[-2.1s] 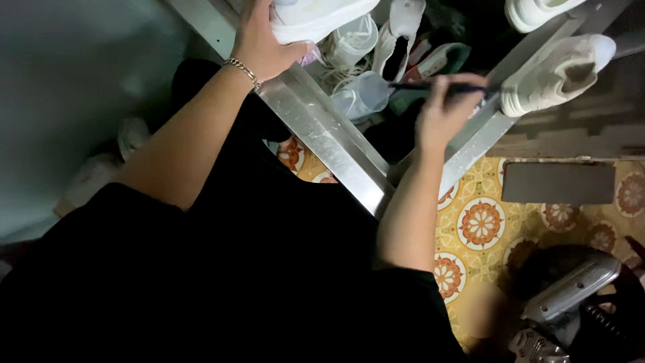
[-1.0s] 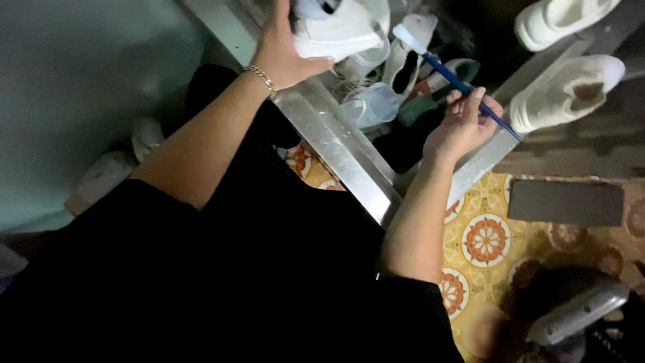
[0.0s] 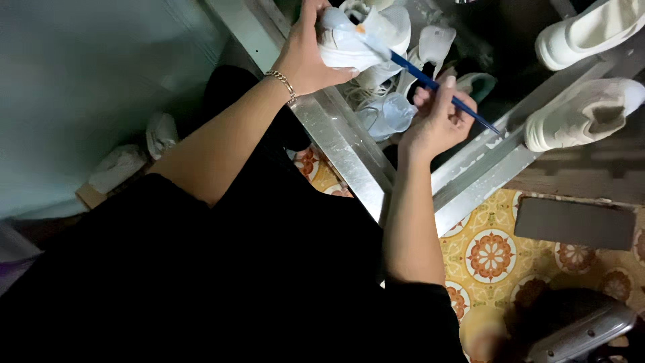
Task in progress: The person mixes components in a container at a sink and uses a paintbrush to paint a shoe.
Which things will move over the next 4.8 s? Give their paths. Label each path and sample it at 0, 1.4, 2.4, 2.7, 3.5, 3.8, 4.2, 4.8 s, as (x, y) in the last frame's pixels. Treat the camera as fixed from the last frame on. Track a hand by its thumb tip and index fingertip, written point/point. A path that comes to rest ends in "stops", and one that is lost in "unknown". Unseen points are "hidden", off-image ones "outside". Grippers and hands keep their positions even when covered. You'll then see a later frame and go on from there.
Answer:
white sneaker: (363, 35) (366, 35) (360, 37) (365, 47) stops
blue-handled paintbrush: (428, 82) (445, 92) (476, 118) (416, 107) (491, 116) (476, 99) (462, 105) (480, 108)
left hand: (355, 73)/(332, 7) (349, 75)/(323, 6) (345, 71)/(322, 3) (341, 80)/(322, 7) (341, 89)/(333, 20) (335, 90)/(331, 27) (334, 89)/(327, 22) (340, 84)/(328, 18)
right hand: (453, 83)/(450, 97) (470, 97)/(464, 109) (496, 115)/(501, 118) (415, 110)/(416, 107) (511, 122)/(511, 129) (491, 105)/(492, 113) (471, 105)/(479, 116) (485, 106)/(487, 118)

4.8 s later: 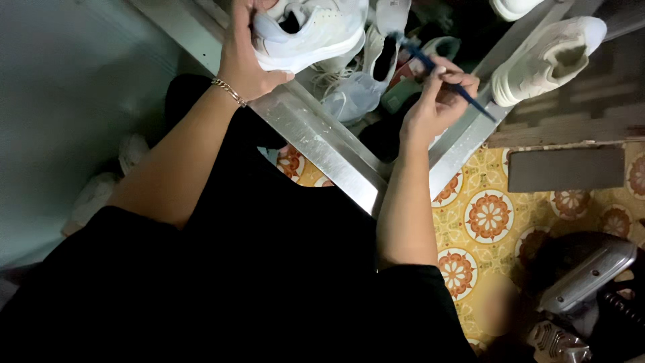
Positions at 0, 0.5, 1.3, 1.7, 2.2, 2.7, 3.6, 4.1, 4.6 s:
white sneaker: (309, 32) (315, 32) (322, 39) stops
blue-handled paintbrush: (438, 73) (442, 86) (410, 88) (445, 65) (428, 66) (430, 63) (428, 63) (416, 62) (431, 66)
left hand: (294, 74)/(265, 7) (289, 82)/(280, 49) (289, 92)/(288, 56) (289, 89)/(289, 57) (291, 88)/(291, 56) (293, 86)/(291, 56) (291, 88)/(289, 56) stops
right hand: (442, 70)/(447, 82) (458, 82)/(460, 92) (416, 79)/(423, 82) (463, 78)/(463, 87) (438, 68)/(445, 81) (440, 65)/(447, 79) (437, 64)/(442, 80) (419, 64)/(423, 76) (437, 64)/(443, 78)

